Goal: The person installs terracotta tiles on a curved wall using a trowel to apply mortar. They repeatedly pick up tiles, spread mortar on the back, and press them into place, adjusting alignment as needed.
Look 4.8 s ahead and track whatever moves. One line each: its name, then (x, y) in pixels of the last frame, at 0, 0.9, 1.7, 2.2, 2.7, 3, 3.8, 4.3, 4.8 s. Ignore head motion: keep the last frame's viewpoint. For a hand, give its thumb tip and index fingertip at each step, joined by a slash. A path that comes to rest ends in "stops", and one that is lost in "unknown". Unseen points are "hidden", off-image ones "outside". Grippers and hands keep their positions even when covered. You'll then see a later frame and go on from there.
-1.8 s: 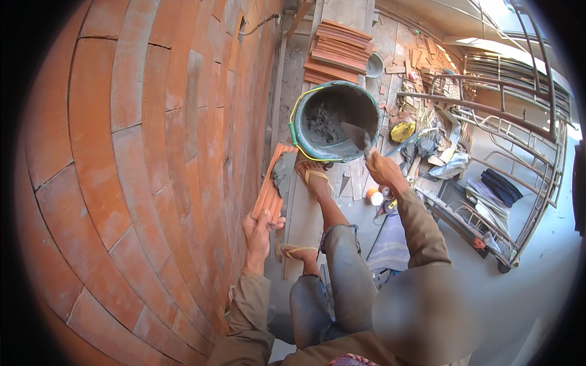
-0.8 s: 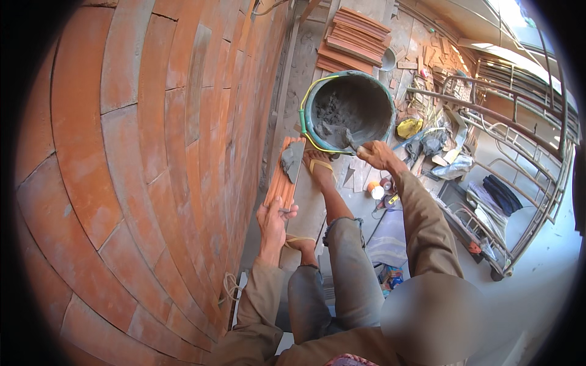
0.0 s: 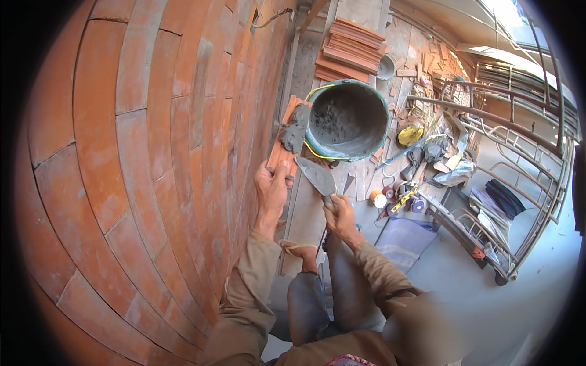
terracotta tile: (289, 135) (280, 156) (286, 207) (288, 206) (294, 199) (290, 197) (286, 185) (298, 159) (284, 160)
metal trowel with wooden handle: (322, 184) (340, 191) (354, 129) (360, 122) (350, 134) (350, 142) (349, 157) (322, 186) (337, 198)
left hand: (284, 160)/(285, 163) (272, 176)/(275, 176) (280, 225)/(284, 224) (282, 224)/(284, 223) (283, 222)/(287, 221) (281, 219)/(285, 218) (279, 208)/(282, 209) (287, 178)/(294, 172) (272, 183)/(280, 177)
right hand: (326, 207)/(333, 192) (352, 217)/(352, 199) (356, 141)/(357, 143) (363, 134)/(364, 137) (360, 142)/(362, 145) (362, 149)/(365, 151) (361, 174)/(360, 168) (317, 211)/(327, 197) (346, 223)/(349, 208)

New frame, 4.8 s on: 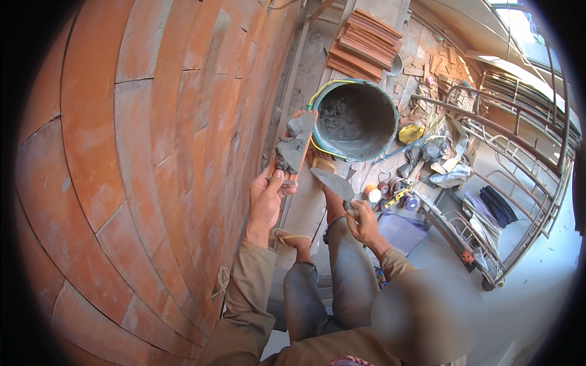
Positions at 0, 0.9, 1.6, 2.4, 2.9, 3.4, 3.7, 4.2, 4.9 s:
terracotta tile: (294, 146) (308, 172) (288, 196) (306, 181) (301, 184) (297, 183) (293, 184) (290, 214) outside
metal trowel with wooden handle: (341, 189) (347, 172) (348, 132) (338, 180) (341, 178) (335, 171) (336, 175) (341, 134) hidden
left hand: (280, 169)/(288, 163) (288, 203)/(295, 191) (275, 225)/(280, 216) (291, 209)/(298, 201) (283, 213)/(288, 207) (281, 213)/(287, 209) (278, 215)/(284, 207) (270, 251)/(272, 230) outside
right hand: (348, 215)/(353, 200) (351, 203)/(354, 186) (354, 143)/(355, 143) (342, 212)/(348, 197) (347, 208)/(346, 203) (353, 193)/(353, 203) (357, 198)/(355, 206) (335, 152)/(337, 134) outside

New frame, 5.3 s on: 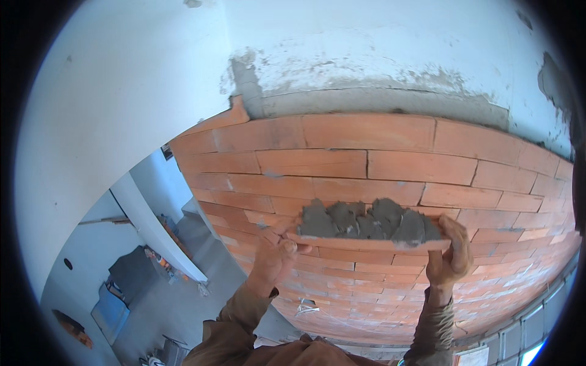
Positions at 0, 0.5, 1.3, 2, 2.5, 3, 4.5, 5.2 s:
terracotta tile: (368, 231) (291, 86) (291, 86) (288, 85) (286, 84) (287, 85) (297, 87) (285, 85)
left hand: (289, 241)/(298, 222) (239, 109)/(240, 103) (243, 102)/(240, 95) (251, 113)/(241, 103) (248, 118)/(240, 102) (250, 120)/(239, 104) (240, 152)/(219, 139) (253, 124)/(243, 108)
right hand: (428, 237)/(444, 221) (348, 79)/(358, 68) (339, 74)/(353, 75) (335, 73)/(354, 78) (333, 72)/(361, 81) (333, 72)/(363, 83) (334, 75)/(364, 84) (334, 66)/(361, 83)

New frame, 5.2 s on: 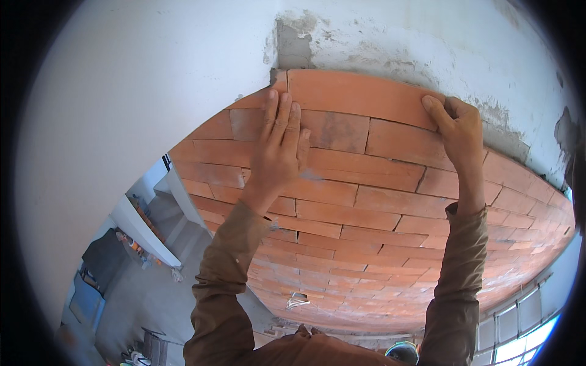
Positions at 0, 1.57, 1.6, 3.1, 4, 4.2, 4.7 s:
left hand: (305, 129)/(297, 104) (300, 130)/(294, 105) (299, 130)/(294, 105) (310, 137)/(290, 107) (315, 249)/(314, 247) (304, 298)/(301, 298) (283, 332)/(275, 331)
right hand: (427, 96)/(440, 120) (433, 94)/(441, 123) (432, 94)/(441, 124) (430, 110)/(442, 127) (438, 212)/(450, 192) (338, 296)/(341, 289) outside

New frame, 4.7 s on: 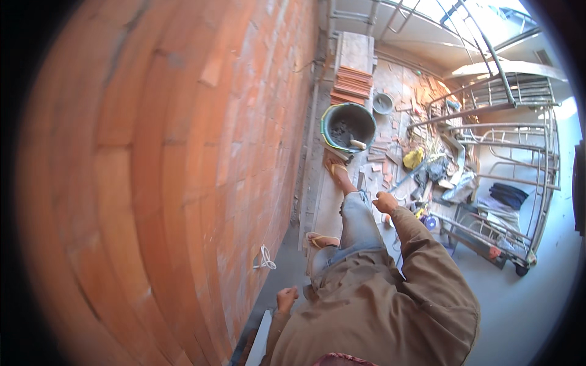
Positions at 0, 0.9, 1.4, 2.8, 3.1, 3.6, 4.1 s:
metal trowel with wooden handle: (354, 144) (344, 132) (359, 120) (356, 139) (353, 139) (339, 124) (345, 128)
left hand: (295, 287)/(296, 292) (313, 132)/(307, 135) (339, 122)/(332, 131) (336, 126)/(328, 132) (336, 127)/(328, 133) (322, 127)/(319, 135) (327, 121)/(324, 130)
right hand: (373, 202)/(377, 198) (347, 145)/(349, 149) (366, 134)/(365, 127) (359, 156)/(361, 156) (354, 156)/(356, 157) (342, 135)/(334, 135) (350, 143)/(349, 147)

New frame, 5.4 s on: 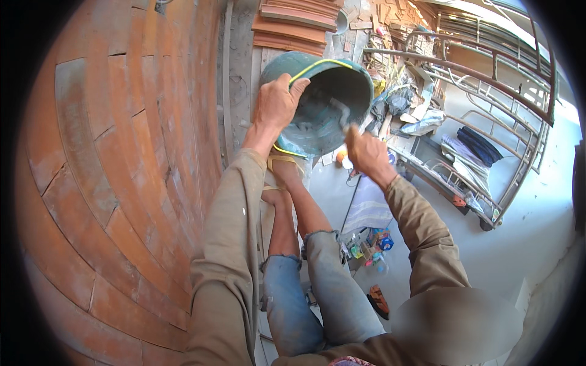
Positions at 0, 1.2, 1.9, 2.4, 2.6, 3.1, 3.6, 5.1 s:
metal trowel with wooden handle: (343, 117) (329, 98) (335, 103) (291, 96) (300, 119) (336, 98) (316, 111) (314, 116)
green bucket with yellow handle: (317, 103) (316, 101) (318, 103) (316, 102) (315, 105) (325, 112) (318, 108) (323, 111)
left hand: (307, 80)/(289, 88) (276, 75)/(260, 88) (278, 82)/(262, 95) (277, 82)/(263, 92) (275, 83)/(262, 94) (307, 94)/(286, 103) (279, 95)/(265, 108) (293, 100)/(280, 112)
right hand: (347, 137)/(355, 138) (332, 123)/(337, 118) (335, 130)/(344, 123) (298, 118)/(299, 117) (319, 137)/(322, 133) (341, 112)/(344, 112) (321, 135)/(325, 126) (313, 140)/(316, 138)

